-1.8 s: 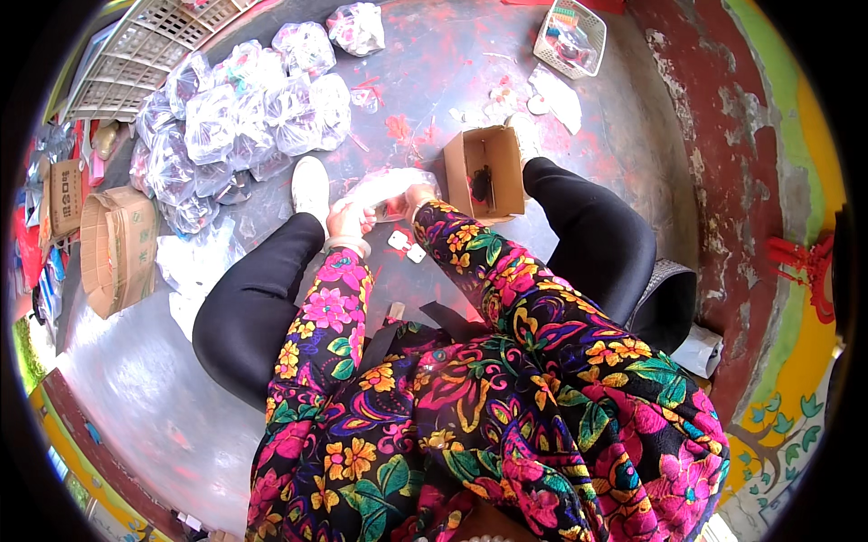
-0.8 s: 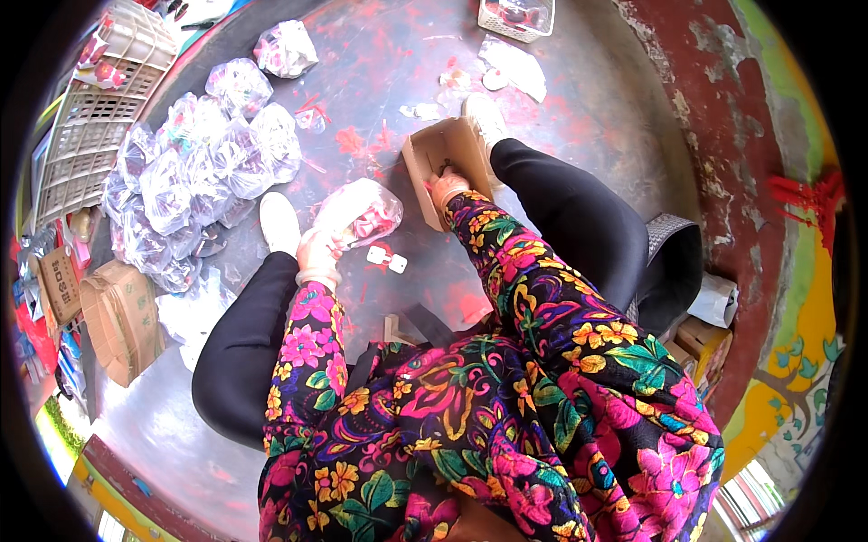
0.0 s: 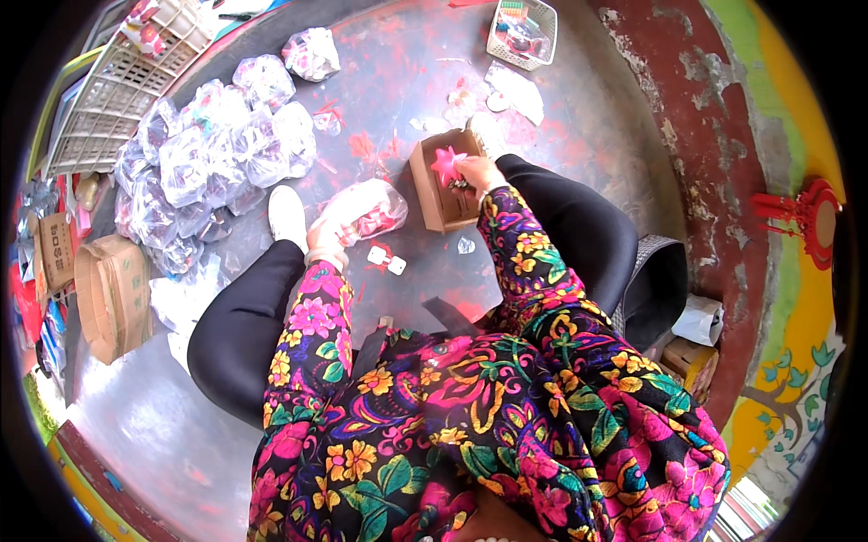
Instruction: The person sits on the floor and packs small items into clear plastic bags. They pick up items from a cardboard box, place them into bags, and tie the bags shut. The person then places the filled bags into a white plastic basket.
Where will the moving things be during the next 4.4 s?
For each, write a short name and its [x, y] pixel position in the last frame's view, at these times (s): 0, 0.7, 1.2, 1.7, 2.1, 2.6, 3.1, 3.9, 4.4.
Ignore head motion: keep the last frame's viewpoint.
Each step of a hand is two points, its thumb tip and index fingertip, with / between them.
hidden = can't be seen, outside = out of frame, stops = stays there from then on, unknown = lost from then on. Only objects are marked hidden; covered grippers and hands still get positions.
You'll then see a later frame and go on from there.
small open cardboard box: [449, 180] [449, 180] [449, 180] [449, 180] [462, 183] [466, 183] [466, 184] [465, 184] [474, 194]
pink flower hair accessory: [449, 167] [353, 227] [350, 222] hidden hidden hidden hidden hidden hidden
right hand: [453, 164]/[451, 168] [369, 229]/[371, 223] [361, 220]/[357, 208] [468, 163]/[468, 159] [453, 214]/[454, 208] [460, 215]/[459, 203] [457, 184]/[456, 183] [444, 182]/[442, 181] [454, 209]/[456, 209]

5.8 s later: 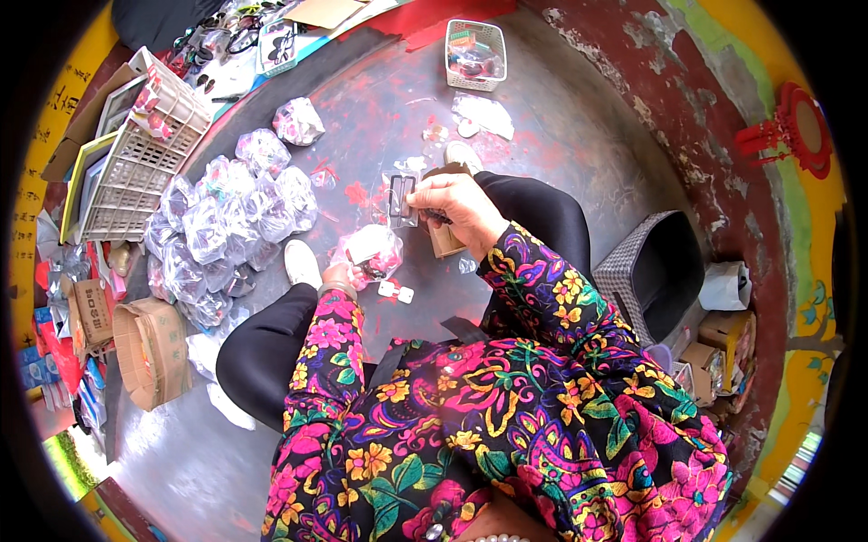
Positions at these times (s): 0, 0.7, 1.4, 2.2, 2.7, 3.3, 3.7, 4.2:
small open cardboard box: [445, 228] [445, 228] [445, 228] [455, 213] [502, 69] [585, 234] [583, 246] [583, 246]
small dark hair clips in clear wrapping: [406, 198] [427, 195] [451, 216] [516, 155] [540, 132] [572, 264] [591, 249] [375, 243]
left hand: [345, 264]/[350, 264] [348, 264]/[352, 264] [348, 262]/[352, 263] [348, 264]/[354, 263] [347, 261]/[353, 261] [340, 268]/[345, 270] [354, 254]/[367, 253] [348, 263]/[351, 264]
right hand: [415, 199]/[418, 204] [427, 177]/[428, 181] [454, 195]/[446, 206] [483, 235]/[481, 232] [533, 105]/[533, 115] [578, 242]/[575, 248] [599, 224]/[591, 236] [364, 230]/[364, 234]

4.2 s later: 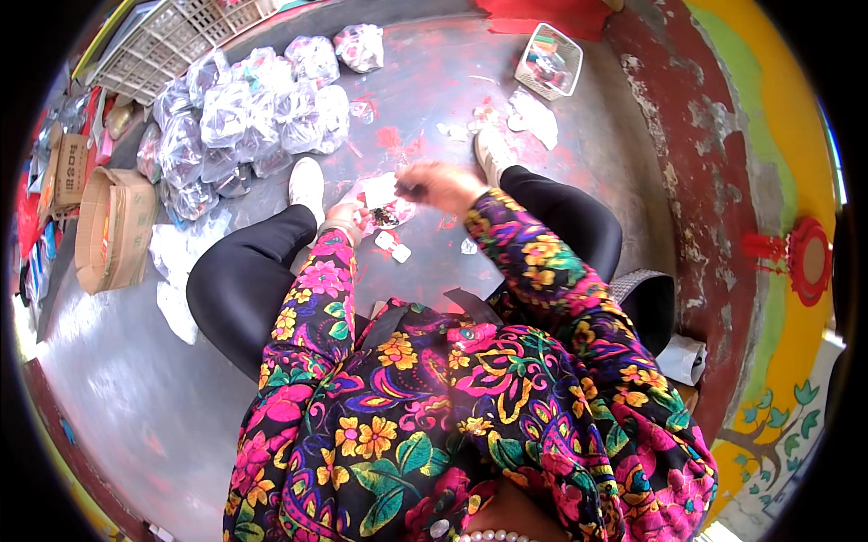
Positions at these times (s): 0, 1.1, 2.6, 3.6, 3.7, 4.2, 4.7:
small dark hair clips in clear wrapping: [411, 190] [388, 211] hidden hidden hidden hidden hidden
left hand: [357, 203]/[359, 205] [353, 213]/[358, 215] [358, 212]/[361, 214] [352, 213]/[354, 216] [353, 213]/[355, 217] [353, 212]/[355, 215] [345, 184]/[343, 182]
right hand: [406, 171]/[402, 176] [396, 214]/[398, 213] [419, 200]/[415, 196] [419, 209]/[419, 206] [420, 211]/[422, 207] [416, 206]/[419, 207] [421, 159]/[419, 159]

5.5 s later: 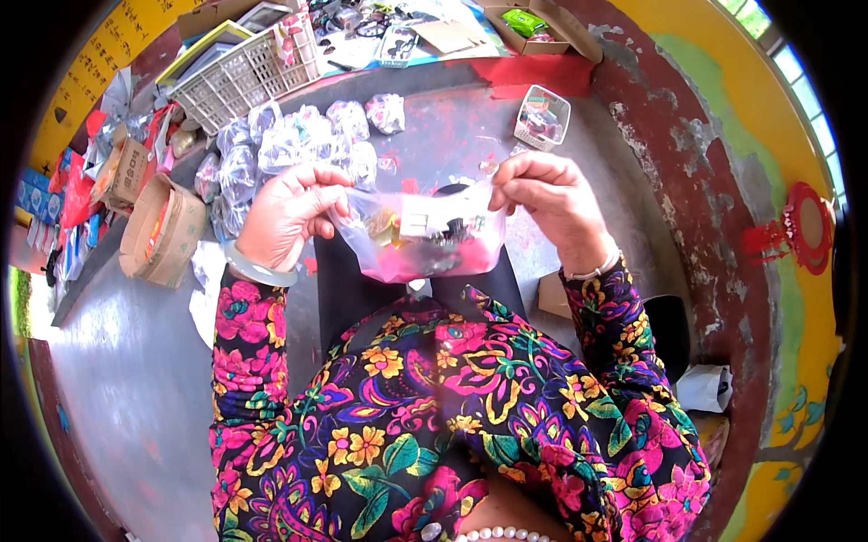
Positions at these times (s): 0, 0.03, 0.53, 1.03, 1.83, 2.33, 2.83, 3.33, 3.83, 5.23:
clear plastic bag of small items: [420, 236] [418, 239] [407, 256] [403, 235] [414, 236] [398, 237] [397, 287] [414, 253] [424, 254] [428, 265]
left hand: [332, 183]/[342, 178] [334, 193]/[344, 188] [381, 236]/[389, 209] [445, 281]/[450, 259] [422, 254]/[427, 255] [436, 301]/[442, 293] [450, 223]/[458, 212] [423, 312]/[420, 232] [405, 275]/[412, 265] [415, 243]/[414, 218]
right hand: [517, 175]/[506, 174] [506, 187]/[495, 187] [480, 240]/[468, 235] [455, 276]/[439, 267] [440, 273]/[428, 269] [432, 250]/[425, 258] [431, 268]/[427, 282] [438, 235]/[424, 238] [460, 234]/[449, 245] [441, 225]/[420, 242]

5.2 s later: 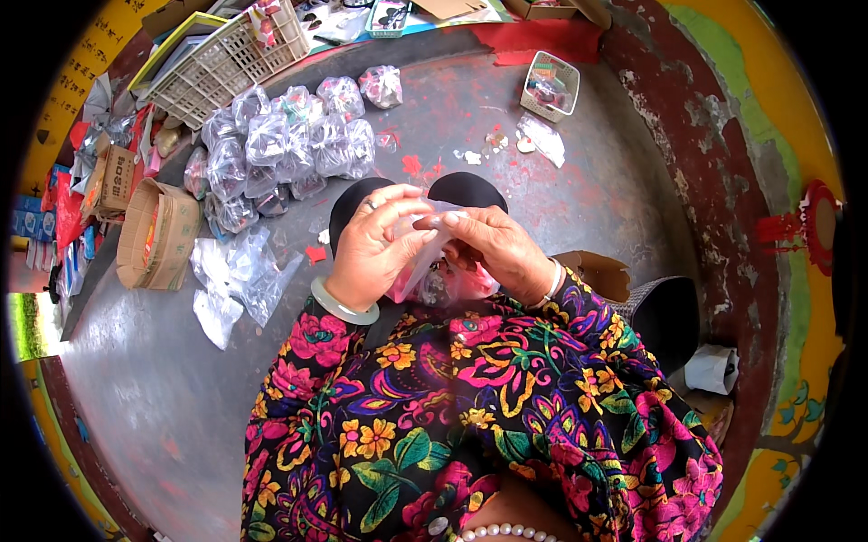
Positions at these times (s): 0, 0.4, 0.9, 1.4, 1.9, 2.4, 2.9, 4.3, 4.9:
clear plastic bag of small items: [439, 260] [442, 262] [437, 262] [435, 260] [433, 255] [432, 252] [435, 253] [444, 233] [441, 237]
left hand: [424, 236]/[422, 208] [423, 236]/[420, 220] [425, 239]/[433, 231] [424, 229]/[442, 207] [416, 237]/[432, 224] [383, 233]/[394, 223] [371, 247]/[380, 237] [441, 267]/[432, 270] [426, 251]/[425, 275]
right hand: [453, 217]/[429, 234] [457, 224]/[443, 230] [458, 251]/[453, 245] [450, 247]/[446, 236] [451, 264]/[440, 250] [475, 247]/[475, 240] [494, 250]/[494, 246] [470, 246]/[465, 255] [442, 270]/[438, 256]

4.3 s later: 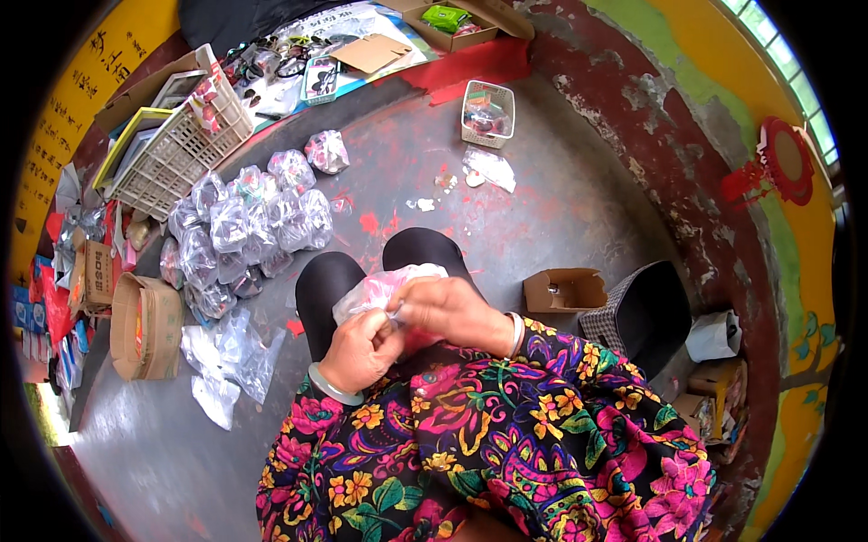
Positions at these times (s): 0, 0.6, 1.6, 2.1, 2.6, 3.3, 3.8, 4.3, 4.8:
clear plastic bag of small items: [387, 298] [387, 301] [395, 309] [387, 312] [386, 315] [383, 316] [387, 313] [391, 303] [389, 305]
left hand: [394, 328]/[387, 332] [375, 317]/[380, 338] [370, 327]/[380, 307] [383, 318]/[382, 302] [387, 321]/[389, 317] [387, 320]/[385, 318] [385, 315]/[391, 303] [379, 306]/[383, 303] [386, 310]/[384, 301]
right hand: [408, 308]/[407, 316] [395, 331]/[388, 319] [399, 324]/[394, 320] [402, 310]/[403, 312] [403, 317]/[395, 316] [401, 312]/[401, 303] [403, 320]/[398, 314] [407, 322]/[401, 316] [419, 343]/[405, 332]

